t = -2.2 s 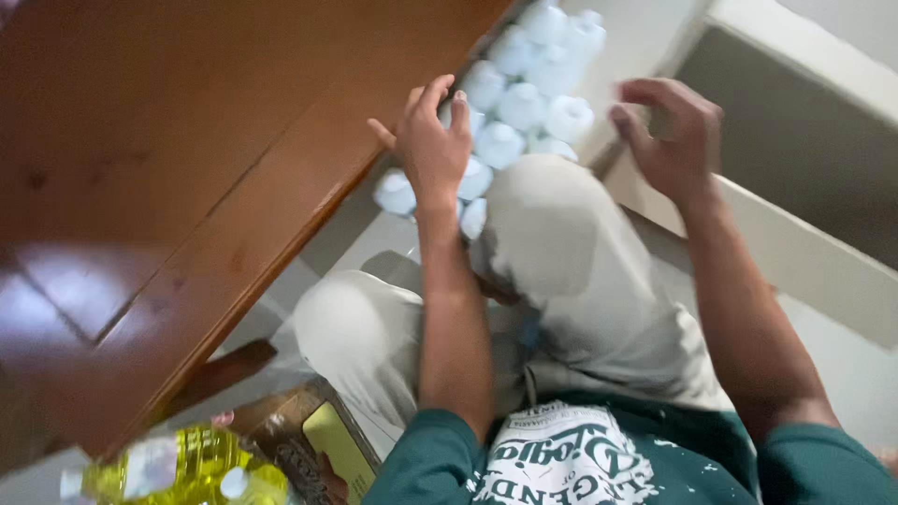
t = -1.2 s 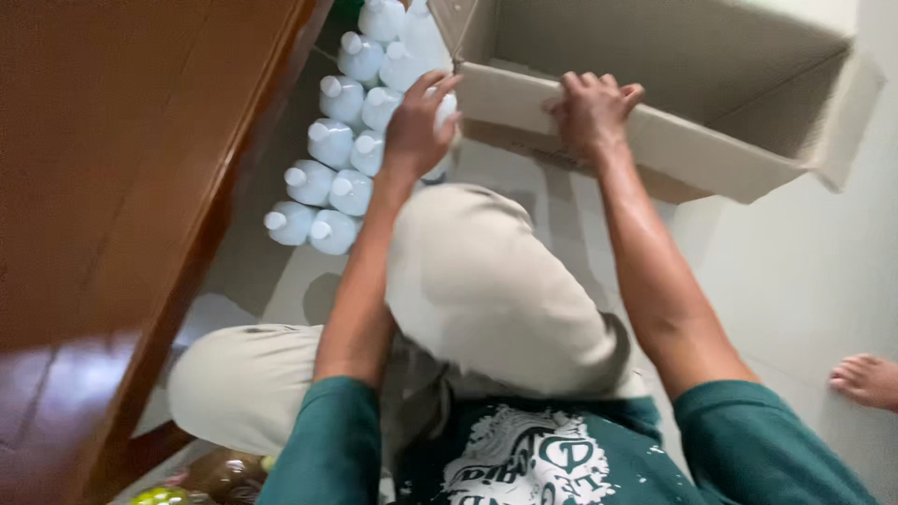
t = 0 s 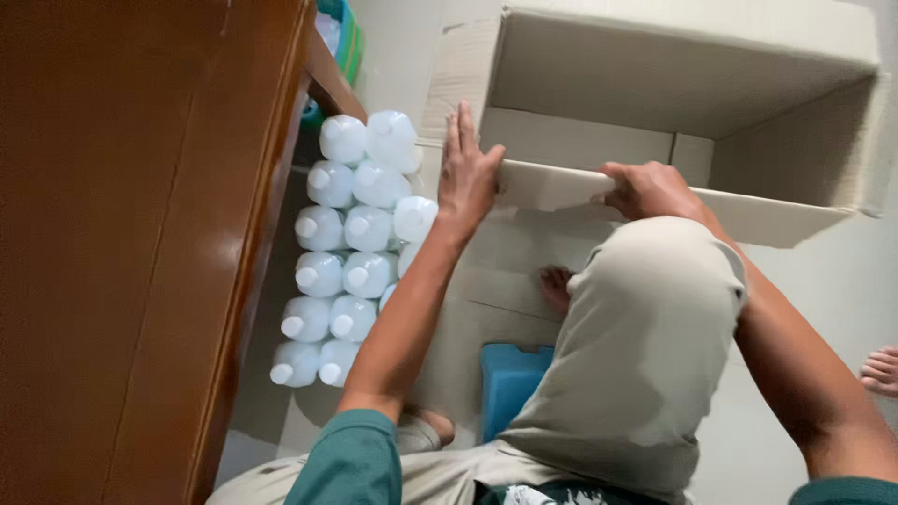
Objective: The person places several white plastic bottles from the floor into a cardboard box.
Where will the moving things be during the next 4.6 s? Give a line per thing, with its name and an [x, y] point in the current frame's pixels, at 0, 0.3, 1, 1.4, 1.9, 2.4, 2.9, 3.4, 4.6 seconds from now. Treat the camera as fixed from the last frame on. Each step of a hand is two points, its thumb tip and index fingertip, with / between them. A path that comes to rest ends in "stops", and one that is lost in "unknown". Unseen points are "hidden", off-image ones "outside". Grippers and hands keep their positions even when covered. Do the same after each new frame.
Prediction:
open cardboard box: [659, 126] [645, 117] [593, 165] [625, 168] [772, 270] [772, 270] [772, 270] [772, 270] [794, 144]
white plastic bottle: [410, 260] [410, 260] [410, 260] [410, 260] [410, 260] [520, 185] [544, 193] [521, 228] [748, 117]
white plastic bottle: [389, 297] [389, 297] [389, 297] [389, 297] [389, 297] [481, 200] [506, 212] [464, 239] [464, 239]
left hand: [493, 165]/[495, 158] [485, 172]/[486, 153] [457, 224]/[453, 200] [460, 208]/[459, 186] [466, 129]/[461, 109] [474, 203]/[460, 191] [482, 213]/[488, 206] [483, 209]/[473, 199] [555, 170]/[549, 169]
right hand: [606, 202]/[605, 183] [602, 197]/[597, 175] [522, 237]/[513, 194] [518, 216]/[523, 204] [623, 127]/[637, 88] [521, 189]/[518, 156] [527, 191]/[537, 173] [517, 230]/[526, 213] [733, 92]/[749, 92]

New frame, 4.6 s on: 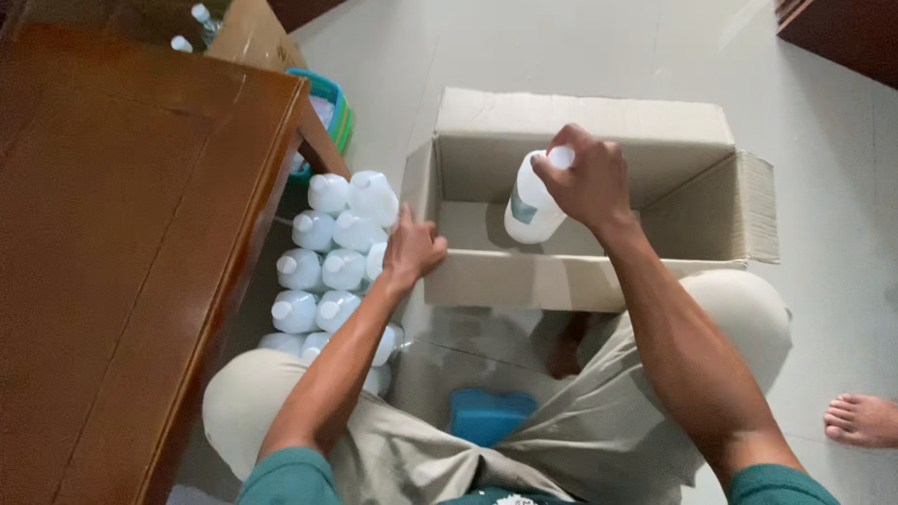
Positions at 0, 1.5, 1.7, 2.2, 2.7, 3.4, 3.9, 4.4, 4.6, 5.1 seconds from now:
open cardboard box: [589, 201] [563, 231] [559, 232] [550, 239] [521, 244] [510, 224] [508, 221] [529, 219] [571, 257] [578, 213]
white plastic bottle: [536, 196] [463, 216] [457, 210] [464, 213] [461, 209] stops
white plastic bottle: [379, 261] [379, 261] [379, 261] [379, 261] [379, 261] [381, 244] [385, 246] [370, 227] [414, 216] [492, 178]
left hand: [438, 241]/[436, 240] [449, 287]/[447, 275] [450, 284]/[451, 267] [451, 278]/[455, 250] [473, 287]/[457, 256] [476, 288]/[465, 261] [468, 290]/[455, 279] [470, 292]/[455, 254] [484, 325]/[472, 290] [470, 281]/[454, 254]
right hand: [539, 160]/[553, 157] [462, 209]/[474, 203] [452, 208]/[465, 201] [457, 232]/[463, 190] [416, 219]/[410, 211] [392, 252]/[378, 228] [392, 248]/[386, 229] [371, 211]/[375, 194] [427, 197]/[438, 190] [514, 138]/[538, 134]

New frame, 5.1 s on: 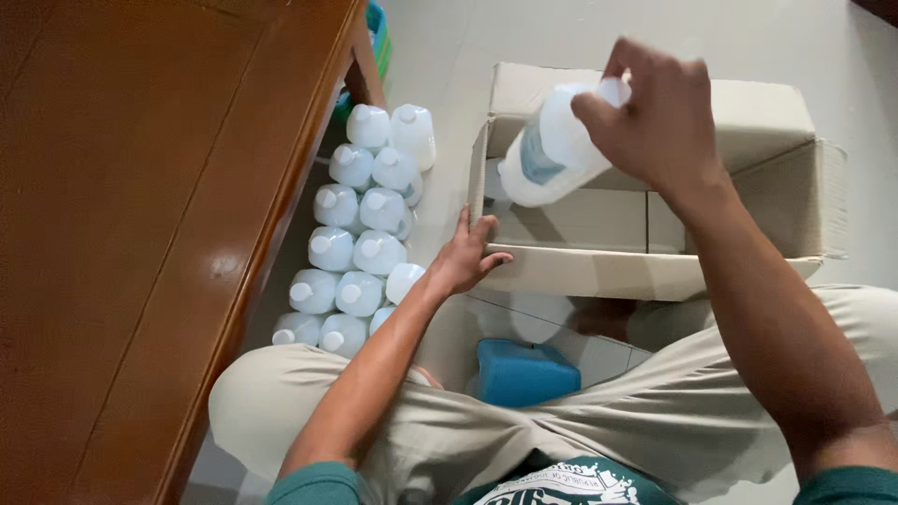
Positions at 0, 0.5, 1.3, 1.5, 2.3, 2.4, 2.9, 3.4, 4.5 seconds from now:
open cardboard box: [652, 185] [642, 173] [606, 183] [605, 183] [617, 200] [614, 205] [590, 216] [546, 225] [571, 214]
white plastic bottle: [558, 144] [531, 204] [484, 212] [483, 212] [492, 222] stops
white plastic bottle: [407, 283] [407, 283] [407, 283] [407, 283] [407, 283] [407, 283] [407, 283] [399, 301] [391, 291]
left hand: [510, 257]/[493, 229] [503, 254]/[489, 228] [500, 252]/[485, 227] [500, 252]/[485, 227] [502, 258]/[489, 224] [499, 257]/[484, 220] [487, 283]/[490, 273] [502, 271]/[502, 246] [491, 263]/[495, 247]
right hand: [587, 101]/[614, 98] [531, 182]/[556, 176] [478, 215]/[496, 211] [474, 223]/[491, 216] [495, 222]/[491, 210] [496, 216]/[493, 206] [414, 269]/[406, 257] [409, 310]/[394, 288] [389, 300]/[382, 277]

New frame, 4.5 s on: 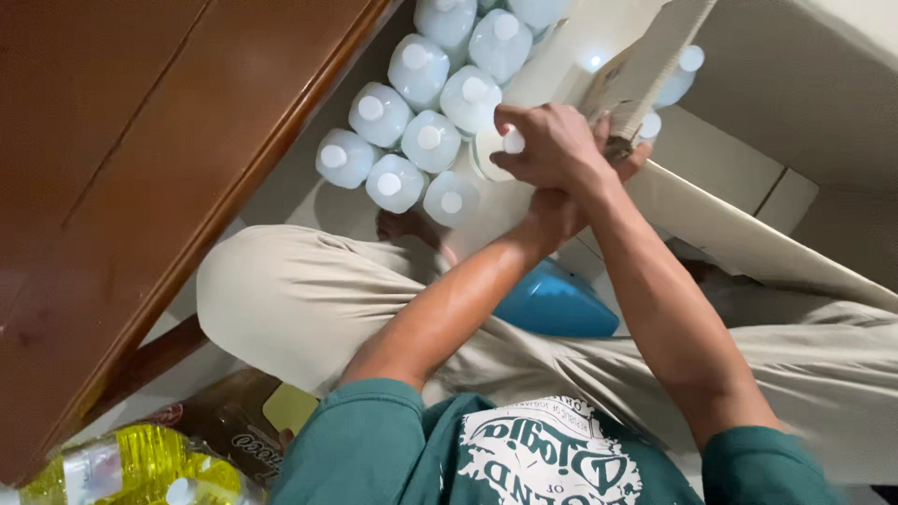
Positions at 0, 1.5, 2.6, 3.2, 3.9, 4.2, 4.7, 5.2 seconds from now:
open cardboard box: [765, 147] outside outside outside [837, 152] [765, 165] [708, 177] [705, 166]
white plastic bottle: [498, 149] [764, 98] [725, 85] [720, 92] [718, 107] stops
left hand: [615, 167]/[634, 149] [678, 105]/[695, 68] [664, 107]/[692, 81] [662, 109]/[686, 85] [671, 139]/[663, 112] [631, 190]/[613, 147] [654, 185]/[659, 147] [636, 182]/[657, 158]
right hand: [497, 158]/[499, 126] [788, 81]/[808, 79] [731, 102]/[754, 71] [722, 107]/[752, 69] [693, 92]/[706, 73] [563, 177]/[563, 153] [448, 239]/[422, 206] [446, 240]/[437, 203]

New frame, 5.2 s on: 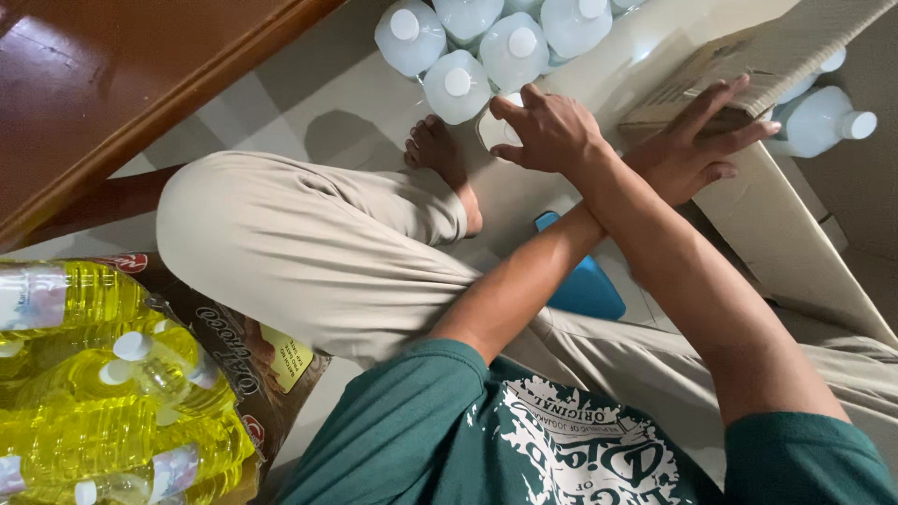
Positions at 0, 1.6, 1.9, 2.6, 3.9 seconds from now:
open cardboard box: [800, 161] outside outside outside [837, 202]
white plastic bottle: [502, 123] outside outside [838, 167] [765, 151]
left hand: [723, 155]/[772, 129] [635, 103]/[645, 81] [808, 64]/outside [776, 63]/outside [766, 64]/outside
right hand: [496, 154]/[502, 109] outside unknown

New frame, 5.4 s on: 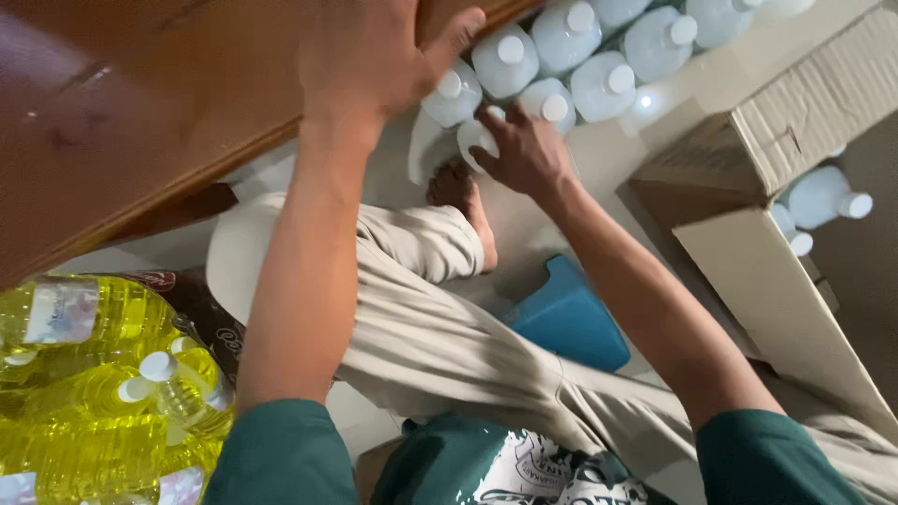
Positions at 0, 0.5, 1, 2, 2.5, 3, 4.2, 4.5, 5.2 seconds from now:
open cardboard box: [793, 224] [793, 224] [793, 224] [793, 224] [793, 276] [797, 288] [832, 258] stops
white plastic bottle: [481, 140] [482, 144] [508, 174] outside outside [864, 247] [851, 243] [862, 246] outside
left hand: [474, 14]/outside [474, 16]/outside [480, 29]/outside [800, 203]/[812, 129] [806, 150]/[823, 132] [796, 147]/[825, 113] [805, 198]/[811, 129] [767, 227]/[784, 154] [552, 136]/[550, 97]
right hand: [472, 147]/[480, 112] [467, 145]/[480, 132] [514, 171]/[527, 171] outside outside outside [871, 228]/outside outside [618, 140]/[639, 93]

